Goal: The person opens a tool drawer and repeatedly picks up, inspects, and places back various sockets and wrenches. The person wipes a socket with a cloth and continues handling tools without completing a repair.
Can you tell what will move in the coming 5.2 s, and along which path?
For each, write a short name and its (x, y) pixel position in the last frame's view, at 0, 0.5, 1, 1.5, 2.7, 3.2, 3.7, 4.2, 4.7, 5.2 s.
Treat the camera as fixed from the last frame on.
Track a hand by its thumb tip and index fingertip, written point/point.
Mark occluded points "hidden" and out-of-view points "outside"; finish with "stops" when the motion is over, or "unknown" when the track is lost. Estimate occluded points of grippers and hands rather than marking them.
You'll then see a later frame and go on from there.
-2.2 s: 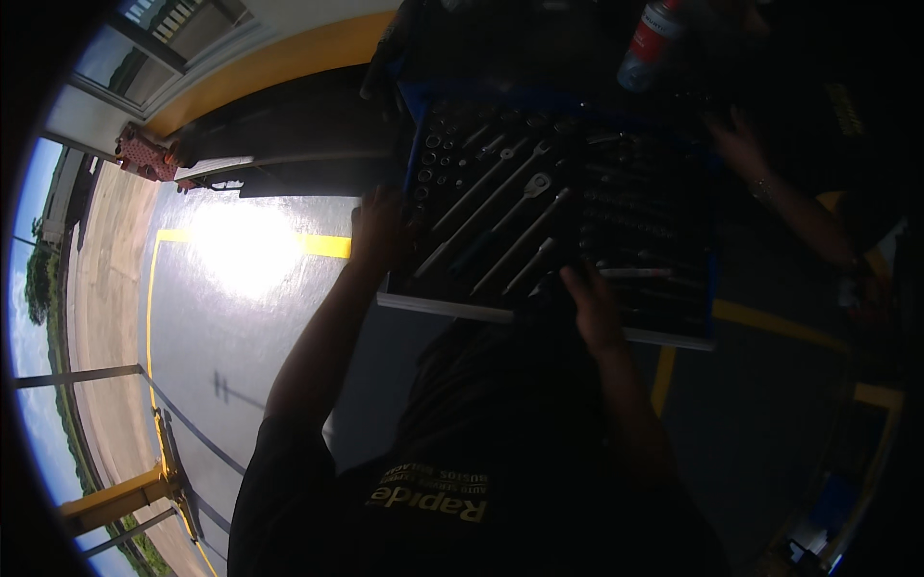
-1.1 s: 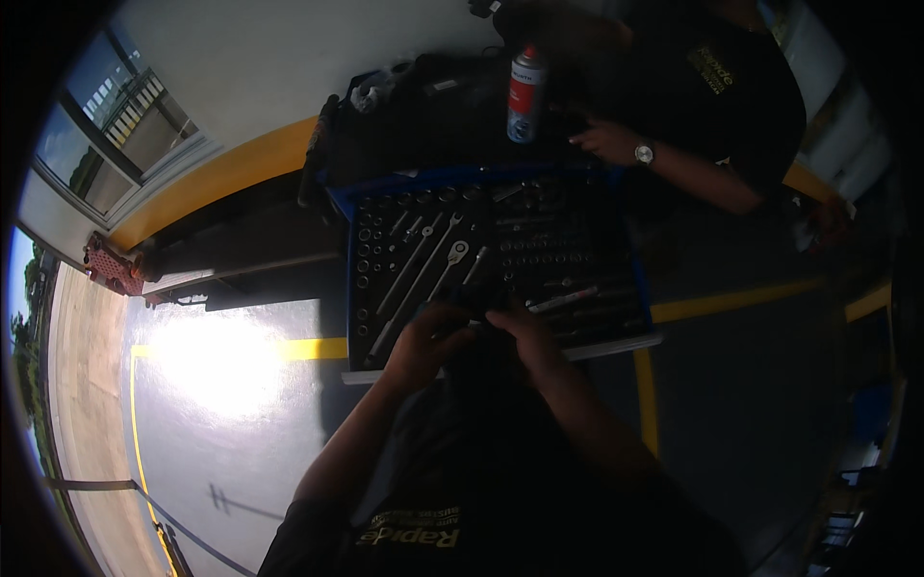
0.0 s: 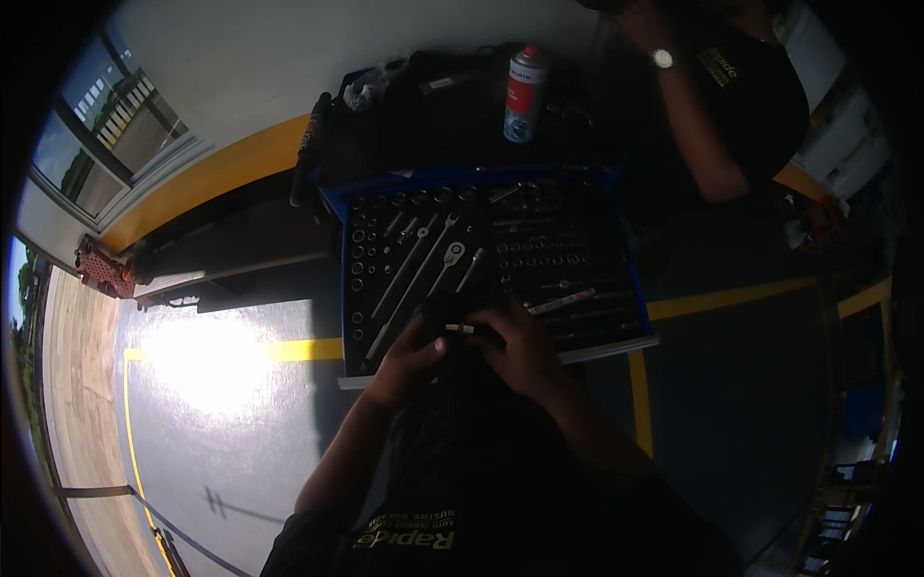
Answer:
black cloth: (450, 339) (430, 328) (458, 346) (451, 345) (463, 354) (463, 349) (470, 354) (456, 359) (480, 371) (466, 359)
chrome socket: (459, 329) (469, 313) hidden hidden hidden hidden hidden hidden hidden hidden
left hand: (441, 338)/(449, 315) (397, 309)/(429, 301) (440, 329)/(440, 310) (428, 317)/(429, 312) (442, 339)/(441, 316) (447, 339)/(446, 318) (449, 351)/(444, 330) (437, 335)/(450, 333) (464, 371)/(452, 343) (452, 354)/(442, 326)
right hand: (469, 338)/(473, 318) (476, 327)/(480, 307) (468, 338)/(467, 329) (464, 348)/(457, 325) (459, 352)/(453, 320) (465, 342)/(460, 324) (467, 352)/(456, 338) (462, 359)/(456, 329) (485, 352)/(463, 353) (475, 343)/(461, 331)

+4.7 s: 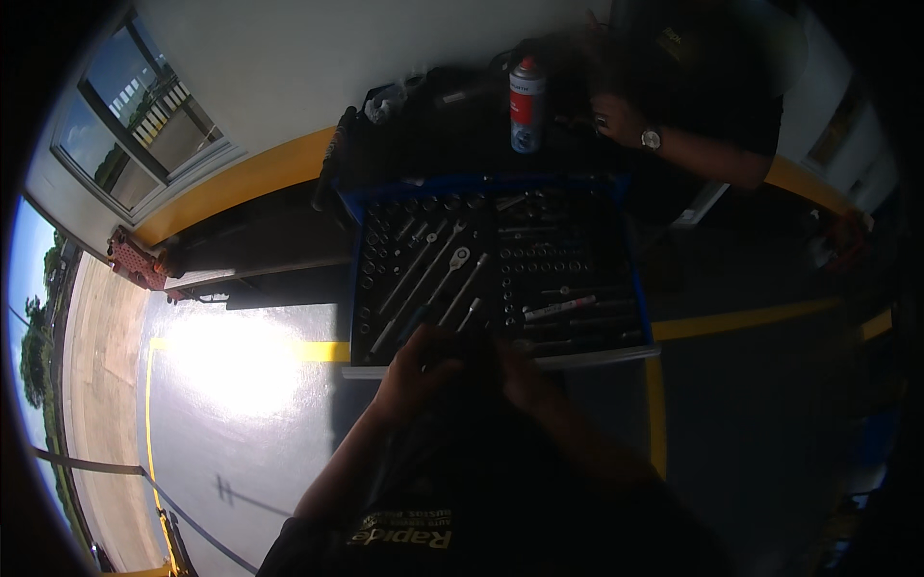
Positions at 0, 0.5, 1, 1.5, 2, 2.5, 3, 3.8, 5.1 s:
black cloth: (474, 368) (458, 354) (442, 363) (440, 371) (449, 359) (454, 368) (449, 374) (481, 344) (451, 353)
left hand: (456, 365)/(447, 339) (445, 348)/(438, 322) (427, 340)/(426, 328) (432, 342)/(434, 339) (441, 354)/(430, 330) (448, 368)/(438, 347) (428, 353)/(427, 344) (450, 317)/(456, 312) (440, 332)/(441, 315)
right hand: (481, 351)/(460, 351) (466, 338)/(455, 328) (446, 361)/(440, 342) (443, 367)/(447, 344) (456, 335)/(448, 352) (457, 350)/(448, 349) (453, 367)/(450, 364) (474, 333)/(478, 327) (469, 334)/(456, 327)

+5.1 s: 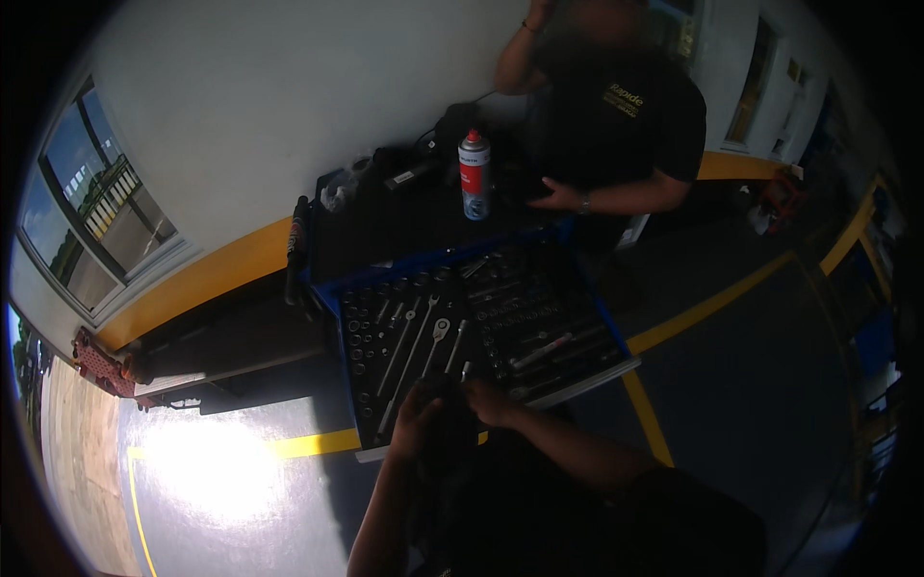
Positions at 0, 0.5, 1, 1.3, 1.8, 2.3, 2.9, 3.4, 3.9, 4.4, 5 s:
left hand: (437, 401)/(432, 386) (432, 392)/(437, 392) (438, 399)/(436, 390) (447, 408)/(441, 392) (430, 390)/(437, 391) (432, 405)/(430, 393) (448, 405)/(439, 395) (451, 402)/(442, 390) (421, 388)/(429, 377) (444, 401)/(439, 385) (444, 407)/(444, 393)
right hand: (462, 397)/(448, 394) (461, 402)/(445, 384) (452, 394)/(446, 396) (453, 396)/(447, 399) (453, 413)/(445, 391) (451, 404)/(434, 393) (465, 397)/(456, 391) (465, 390)/(455, 392) (459, 400)/(449, 398) (583, 217)/(550, 160) (618, 239)/(604, 212)

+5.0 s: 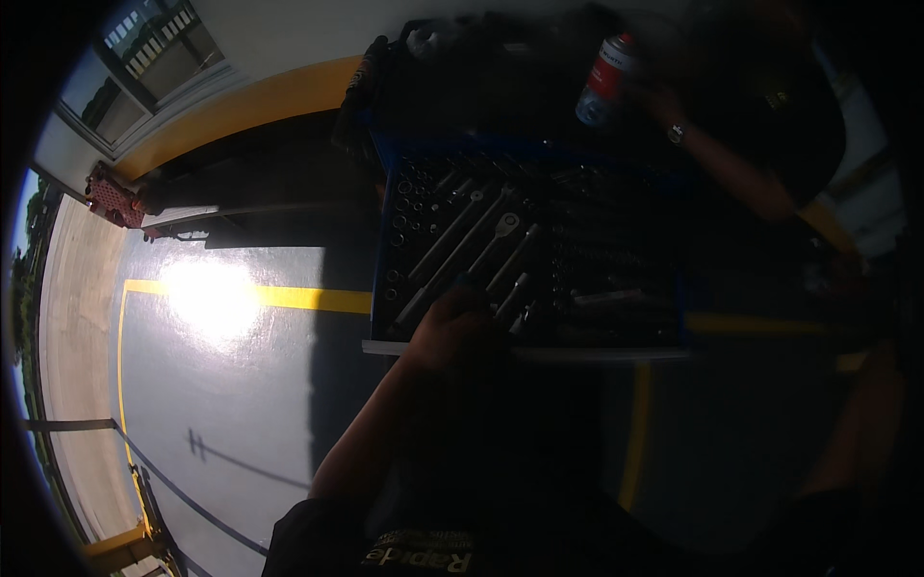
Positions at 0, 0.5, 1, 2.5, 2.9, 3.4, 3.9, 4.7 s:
black cloth: (478, 339) (482, 344) (479, 346) (368, 297) (375, 281) (374, 278) (391, 274) (487, 342)
left hand: (485, 319)/(488, 301) (482, 311)/(481, 297) (477, 313)/(483, 301) (398, 268)/(397, 261) (408, 268)/(404, 257) (385, 243)/(373, 239) (413, 269)/(407, 254) (481, 321)/(480, 312)
right hand: (806, 258)/(789, 213) (836, 274)/(818, 239) unknown

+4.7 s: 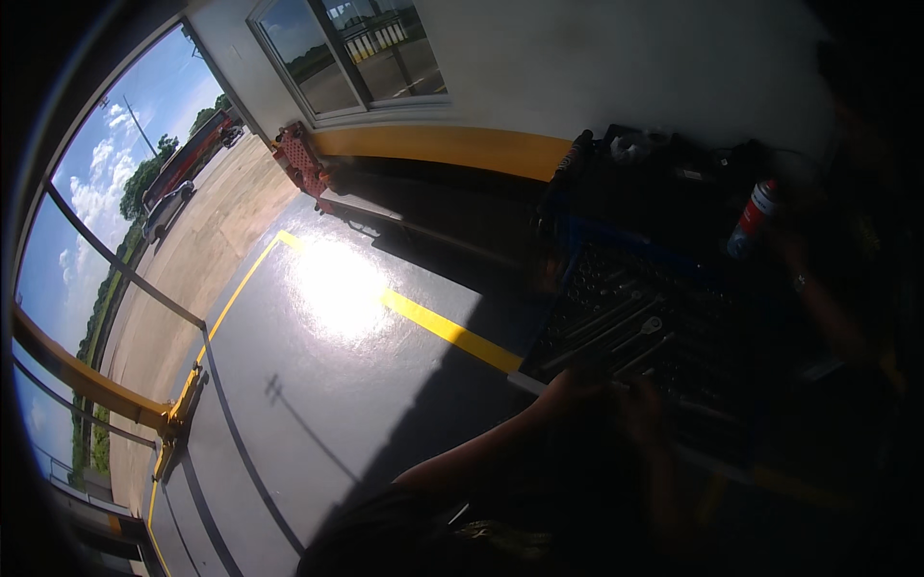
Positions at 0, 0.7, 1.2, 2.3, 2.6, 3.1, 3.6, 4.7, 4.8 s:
black cloth: (603, 408) (603, 389) (632, 412) (625, 428) (608, 427) (616, 426) (613, 410) (604, 404) (605, 404)
chrome socket: hidden hidden hidden hidden hidden hidden (627, 387) (608, 382) (609, 383)
left hand: (608, 387)/(608, 383) (591, 350)/(614, 347) (637, 400)/(645, 387) (626, 414)/(624, 392) (613, 392)/(620, 399) (618, 406)/(617, 392) (620, 362)/(637, 375) (602, 376)/(612, 378) (600, 375)/(611, 377)
right hand: (617, 392)/(620, 383) (639, 383)/(638, 375) (636, 404)/(635, 387) (632, 417)/(627, 404) (622, 420)/(625, 400) (619, 414)/(619, 396) (634, 393)/(642, 380) (631, 387)/(641, 381) (633, 385)/(638, 381)

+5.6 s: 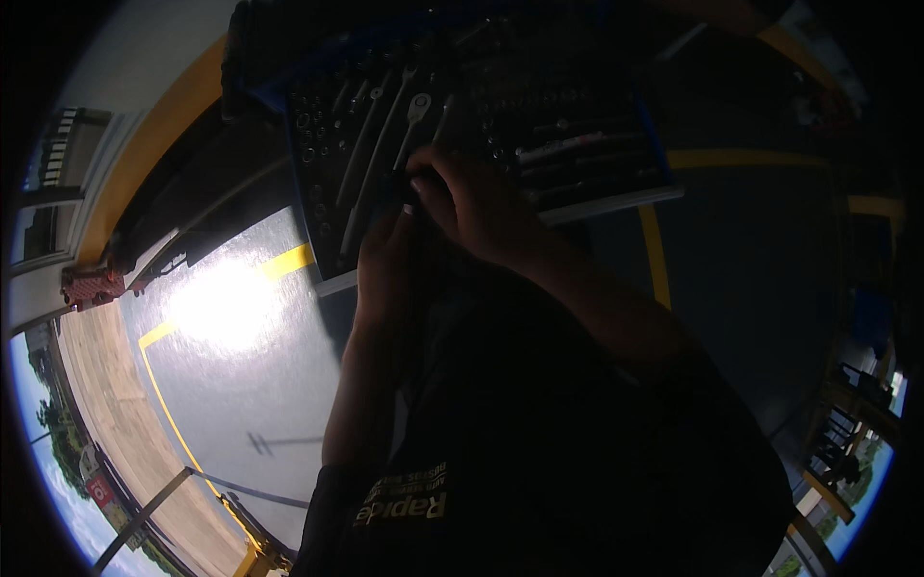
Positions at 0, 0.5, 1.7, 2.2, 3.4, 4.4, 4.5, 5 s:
black cloth: (427, 238) (426, 233) (484, 237) (498, 194) (468, 218) (468, 232) (468, 233) (457, 226)
chrome socket: (410, 206) (409, 195) (460, 222) (453, 187) (415, 208) (424, 224) (425, 222) (403, 214)
left hand: (426, 225)/(432, 221) (412, 210)/(400, 181) (459, 237)/(459, 214) (456, 197)/(453, 184) (417, 206)/(426, 205) (415, 244)/(417, 217) (417, 242)/(419, 216) (388, 218)/(394, 210)
right hand: (420, 189)/(416, 168) (408, 156)/(416, 136) (471, 246)/(464, 209) (457, 208)/(467, 180) (471, 243)/(436, 204) (481, 244)/(453, 212) (483, 239)/(451, 209) (476, 248)/(442, 218)

